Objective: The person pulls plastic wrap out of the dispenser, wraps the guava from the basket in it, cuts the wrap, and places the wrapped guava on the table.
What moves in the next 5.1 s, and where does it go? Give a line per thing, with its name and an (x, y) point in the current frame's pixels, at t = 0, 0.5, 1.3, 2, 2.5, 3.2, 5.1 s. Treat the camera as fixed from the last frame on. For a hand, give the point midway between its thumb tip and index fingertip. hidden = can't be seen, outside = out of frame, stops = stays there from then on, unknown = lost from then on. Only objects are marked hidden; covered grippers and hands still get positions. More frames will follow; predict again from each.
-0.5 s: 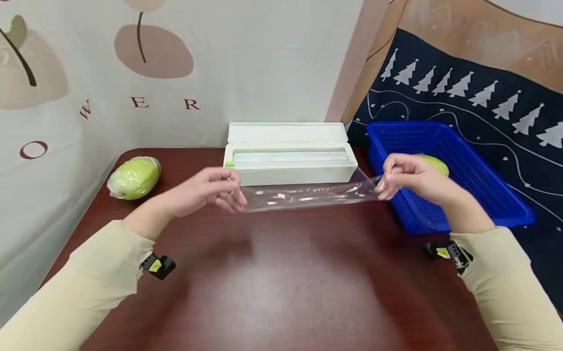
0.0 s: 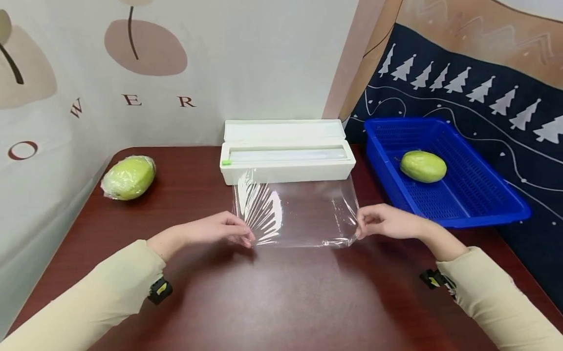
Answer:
clear plastic wrap sheet: (299, 213) (295, 216) (294, 219) stops
left hand: (244, 238) (244, 252) (237, 267) (247, 209) (252, 227) (249, 233) (250, 232)
right hand: (356, 233) (349, 255) (345, 258) (335, 221) (382, 155) (426, 160) unknown

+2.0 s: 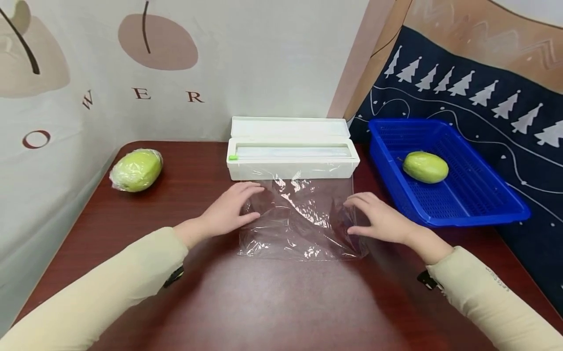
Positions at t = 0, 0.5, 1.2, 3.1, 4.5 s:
green guava: (426, 167) (426, 167) (425, 167) hidden (278, 187)
left hand: (254, 203) (258, 221) (255, 228) stops
right hand: (339, 217) (387, 154) (428, 161) unknown

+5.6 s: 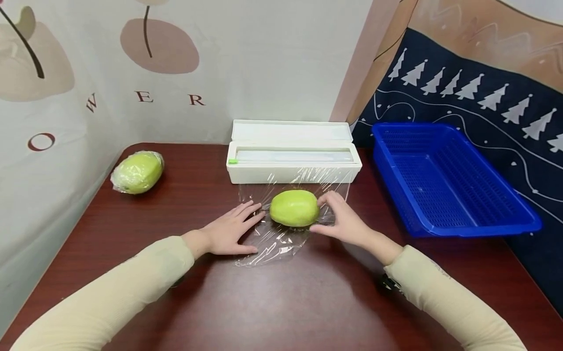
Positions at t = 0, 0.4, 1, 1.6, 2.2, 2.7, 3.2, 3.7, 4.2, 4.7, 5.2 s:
clear plastic wrap sheet: (289, 230) (290, 231) (287, 231) (288, 228) (320, 218) (300, 206) (320, 210) (321, 200) (320, 195) (318, 192) (289, 188)
green guava: (294, 209) (295, 208) (295, 208) (293, 205) (291, 216) (296, 234) (293, 206) (293, 198) (292, 193) stops
left hand: (253, 231) (252, 230) (237, 263) (235, 261) (233, 259) (232, 254) (231, 242) (236, 206) (237, 184) (234, 175) unknown
right hand: (304, 220) (304, 234) (317, 238) (325, 235) (363, 250) (357, 250) (357, 235) (357, 206) (355, 188) unknown

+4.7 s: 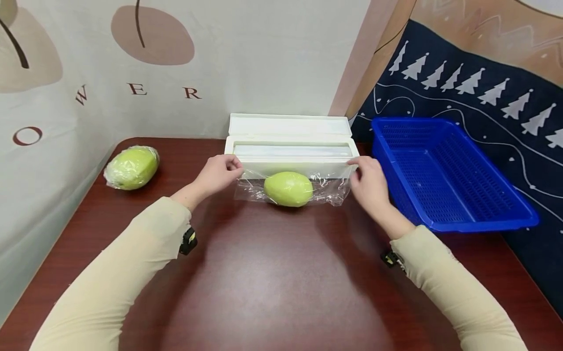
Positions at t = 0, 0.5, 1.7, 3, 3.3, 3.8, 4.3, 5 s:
clear plastic wrap sheet: (317, 188) (288, 184) (292, 184) (294, 181) stops

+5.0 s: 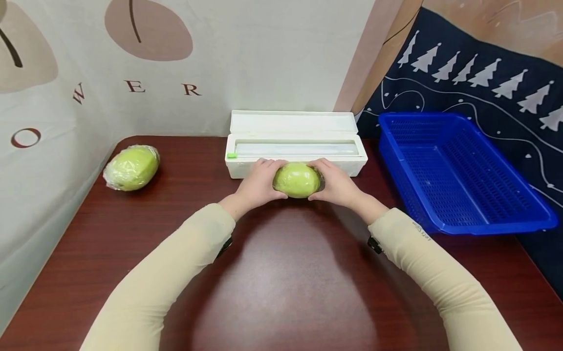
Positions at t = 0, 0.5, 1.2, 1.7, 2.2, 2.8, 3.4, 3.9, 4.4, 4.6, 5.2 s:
left hand: (280, 181) (279, 181) (276, 181) (276, 181) (276, 181) (276, 180) (276, 179) (276, 179) (277, 177) (277, 178) (264, 181)

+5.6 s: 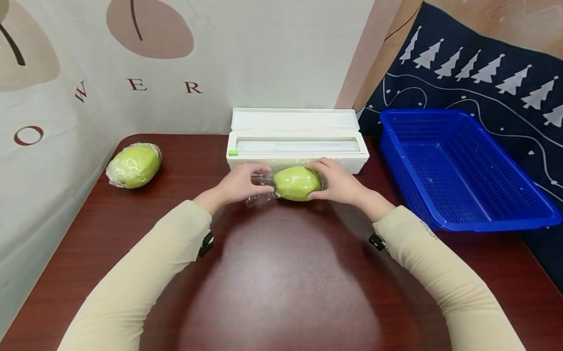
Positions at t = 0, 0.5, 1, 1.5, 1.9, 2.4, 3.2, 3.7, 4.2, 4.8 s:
left hand: (265, 180) (276, 185) (276, 185) (275, 184) (275, 181) (272, 182) (273, 183) (272, 184) (274, 182) (274, 189)

